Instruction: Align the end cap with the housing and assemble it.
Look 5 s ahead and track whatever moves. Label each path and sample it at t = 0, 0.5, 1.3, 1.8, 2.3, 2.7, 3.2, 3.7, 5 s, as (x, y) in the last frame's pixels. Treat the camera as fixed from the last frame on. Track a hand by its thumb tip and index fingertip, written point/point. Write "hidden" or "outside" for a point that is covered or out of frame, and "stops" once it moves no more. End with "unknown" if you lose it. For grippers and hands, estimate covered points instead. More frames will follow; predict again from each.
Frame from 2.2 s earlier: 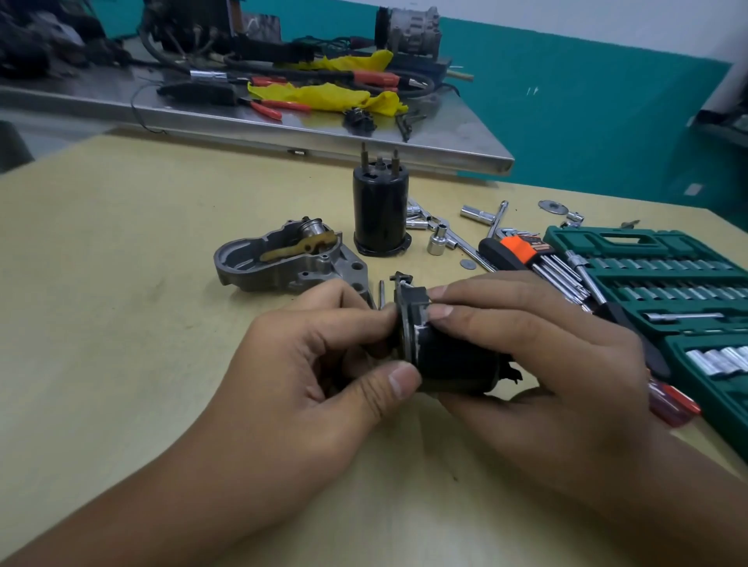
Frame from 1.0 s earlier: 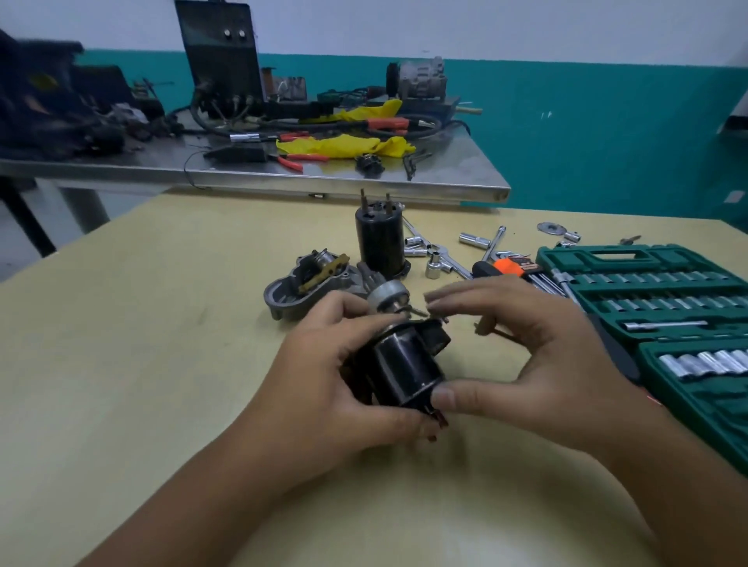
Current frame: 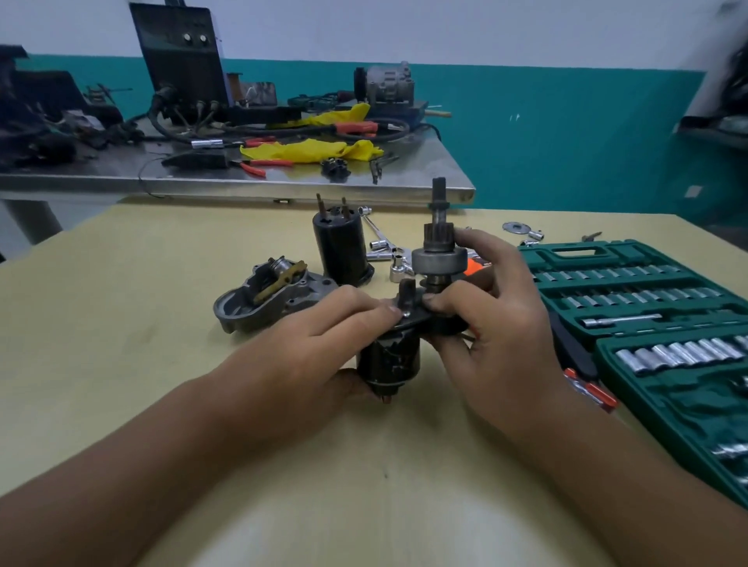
black cylindrical housing with end plate and pinion shaft: (409, 325) (438, 345) (427, 326) (419, 326) (405, 320) (399, 317) (392, 315) (388, 313) (390, 284)
small silver screw: hidden (416, 361) (403, 337) (404, 335) (405, 336) hidden hidden hidden hidden
left hand: (378, 365)/(390, 301) (397, 399)/(407, 362) (396, 341)/(407, 315) (382, 311)/(408, 313) (380, 304)/(397, 309) (379, 298)/(395, 306) (374, 294)/(387, 305) (372, 297)/(384, 309) (378, 270)/(390, 281)
right hand: (429, 314)/(440, 310) (441, 338)/(467, 232) (421, 329)/(427, 287) (410, 326)/(427, 273) (412, 336)/(406, 344) (410, 319)/(397, 321) (397, 312)/(395, 318) (388, 311)/(394, 322) (396, 283)/(407, 289)

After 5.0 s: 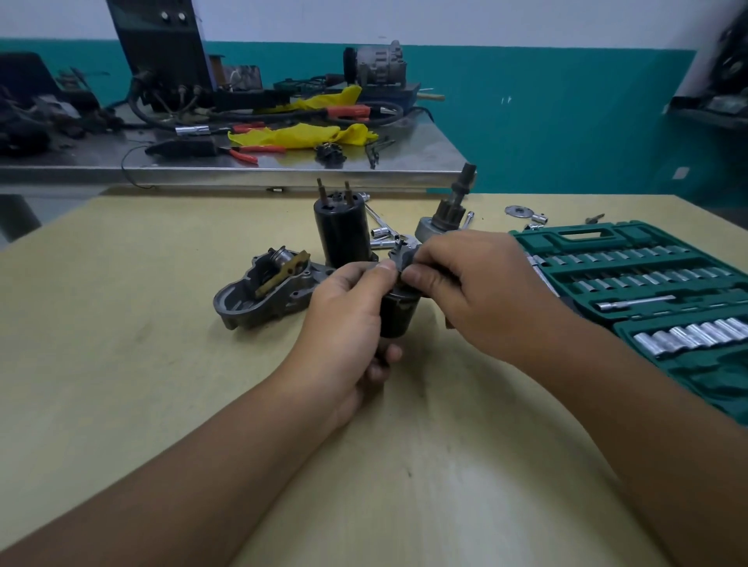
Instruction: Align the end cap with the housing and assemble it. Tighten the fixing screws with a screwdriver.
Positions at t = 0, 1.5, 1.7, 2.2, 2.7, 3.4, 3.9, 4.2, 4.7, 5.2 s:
black cylindrical housing with end plate and pinion shaft: (404, 271) (378, 291) (375, 292) (378, 302) (377, 306) (375, 309) (377, 307) stops
red-handled screwdriver: hidden (488, 312) (486, 310) (557, 187) (475, 249) (473, 249) (469, 247) stops
left hand: (390, 257)/(405, 268) (350, 258)/(357, 283) (344, 261)/(351, 282) (360, 271)/(369, 291) (362, 270)/(371, 288) stops
right hand: (409, 270)/(420, 276) (504, 357)/(533, 348) (503, 358)/(535, 349) (517, 224)/(527, 203) (433, 257)/(453, 249) (429, 258)/(452, 247) (421, 263)/(540, 159) (500, 203)/(498, 174) (515, 183)/(503, 183) (525, 192)/(509, 171)

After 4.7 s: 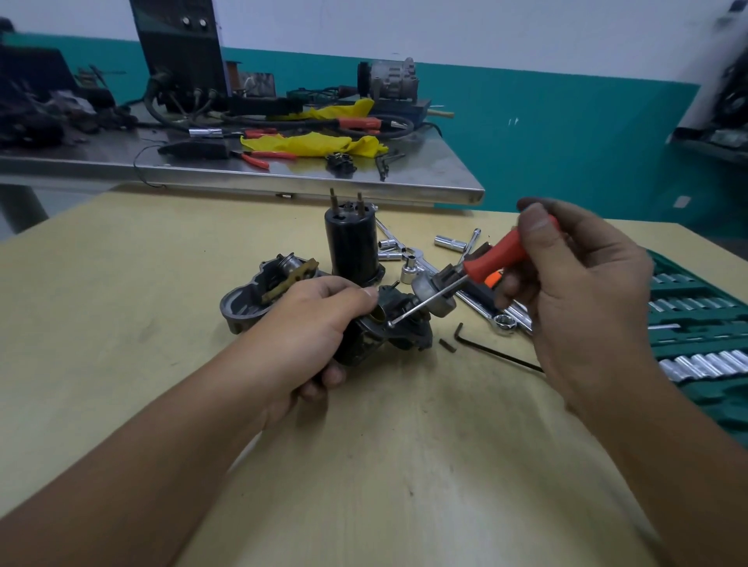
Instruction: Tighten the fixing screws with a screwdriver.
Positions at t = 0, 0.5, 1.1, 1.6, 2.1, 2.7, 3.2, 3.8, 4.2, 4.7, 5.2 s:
black cylindrical housing with end plate and pinion shaft: (389, 318) (390, 319) (390, 319) (389, 318) (389, 318) (389, 318) (389, 318) (389, 319) (389, 323) (380, 310) (235, 202)
red-handled screwdriver: (479, 268) (476, 263) (476, 267) (483, 270) (473, 265) (474, 267) (476, 268) (474, 266) (478, 275) (556, 245) (477, 299)
left hand: (373, 283)/(383, 296) (371, 284)/(384, 299) (372, 282)/(384, 298) (371, 283)/(385, 295) (370, 285)/(383, 297) (369, 284)/(381, 297) (371, 284)/(384, 296) (370, 282)/(385, 294) (369, 285)/(384, 291) (350, 277)/(357, 298) (229, 215)/(244, 233)
right hand: (531, 206)/(518, 204) (540, 215)/(524, 193) (535, 225)/(516, 201) (520, 219)/(527, 204) (524, 227)/(514, 191) (526, 221)/(513, 195) (508, 238)/(513, 206) (524, 223)/(534, 214) (518, 219)/(543, 221) (552, 244)/(593, 253) (467, 307)/(462, 275)

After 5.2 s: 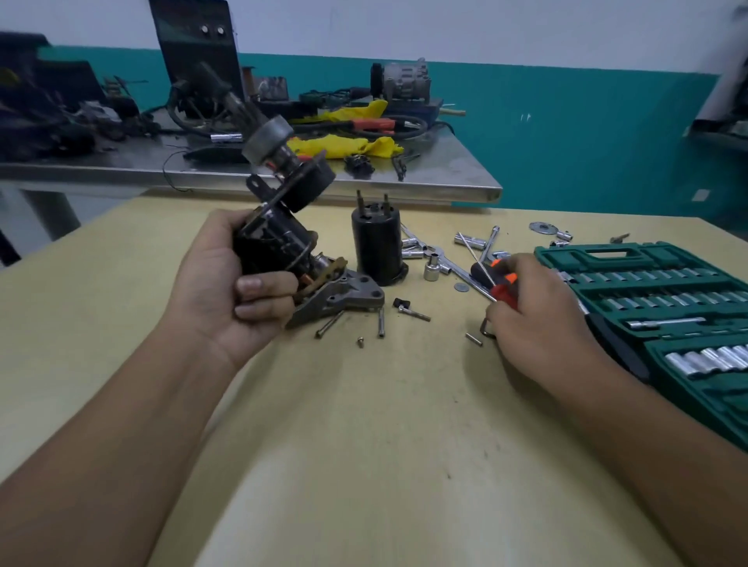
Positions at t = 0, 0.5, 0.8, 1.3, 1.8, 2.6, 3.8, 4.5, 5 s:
black cylindrical housing with end plate and pinion shaft: (278, 205) (282, 208) (290, 213) (387, 279) (409, 327) (412, 336) (407, 334) (409, 329) (407, 322)
red-handled screwdriver: (503, 295) (378, 334) (385, 330) (529, 255) (465, 292) (458, 292) (452, 297) (463, 294) (458, 293)
left hand: (270, 218)/(289, 233) (268, 210)/(293, 224) (272, 213)/(299, 230) (362, 265)/(370, 276) (399, 309)/(415, 291) (419, 325)/(433, 301) (405, 316)/(426, 294) (402, 303)/(420, 310) (416, 354)/(424, 303)
right hand: (493, 302)/(487, 271) (341, 329)/(344, 310) (352, 334)/(362, 321) (460, 244)/(471, 232) (415, 303)/(418, 292) (413, 308)/(408, 307) (409, 295)/(406, 296) (423, 269)/(428, 288) (420, 276)/(424, 287)

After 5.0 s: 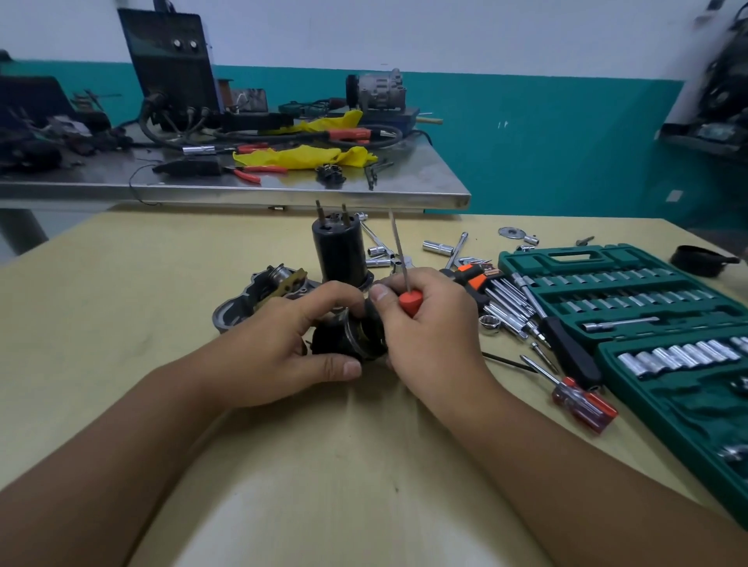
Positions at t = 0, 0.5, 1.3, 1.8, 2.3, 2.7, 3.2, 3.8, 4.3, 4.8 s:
black cylindrical housing with end plate and pinion shaft: (358, 333) (357, 332) (347, 331) (345, 331) (339, 330) (339, 330) (348, 330) (348, 326) (350, 327) (368, 334)
red-handled screwdriver: (410, 302) (402, 305) (396, 303) (393, 303) (385, 308) (386, 304) (397, 303) (399, 309) (403, 312) (435, 299)
left hand: (363, 366)/(371, 313) (362, 350)/(363, 306) (354, 353)/(340, 295) (356, 352)/(346, 298) (360, 352)/(351, 295) (360, 352)/(350, 293) (358, 355)/(357, 303) (354, 350)/(357, 312) (355, 346)/(363, 287) (377, 368)/(377, 316)
right hand: (373, 285)/(375, 296) (363, 297)/(363, 298) (357, 290)/(365, 304) (357, 293)/(365, 306) (358, 297)/(364, 309) (345, 295)/(355, 307) (355, 292)/(357, 298) (354, 300)/(348, 301) (359, 298)/(354, 299) (392, 277)/(391, 284)

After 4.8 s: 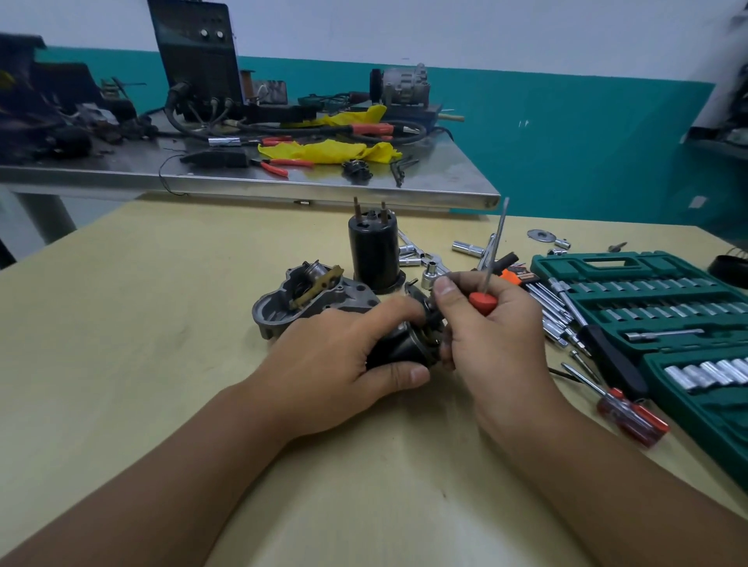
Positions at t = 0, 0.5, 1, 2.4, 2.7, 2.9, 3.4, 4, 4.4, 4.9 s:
black cylindrical housing with end plate and pinion shaft: (414, 336) (423, 333) (422, 349) (398, 336) (382, 374) (382, 389) (390, 346) (395, 342) stops
red-handled screwdriver: (483, 303) (489, 328) (494, 332) (494, 292) (480, 300) (486, 303) (509, 304) (486, 317) (479, 312) (468, 319)
left hand: (426, 371)/(423, 318) (437, 366)/(426, 317) (428, 304)/(399, 295) (387, 292)/(410, 301) (417, 354)/(414, 353) (429, 347)/(446, 354) (376, 271)/(403, 284) (370, 272)/(390, 268) (376, 270)/(387, 262) (393, 298)/(394, 281)
right hand: (437, 278)/(437, 286) (443, 304)/(443, 315) (451, 302)/(454, 302) (449, 275)/(452, 276) (427, 289)/(433, 291) (432, 287)/(432, 293) (444, 290)/(449, 287) (417, 312)/(425, 305) (416, 307)/(434, 296) (412, 306)/(430, 316)

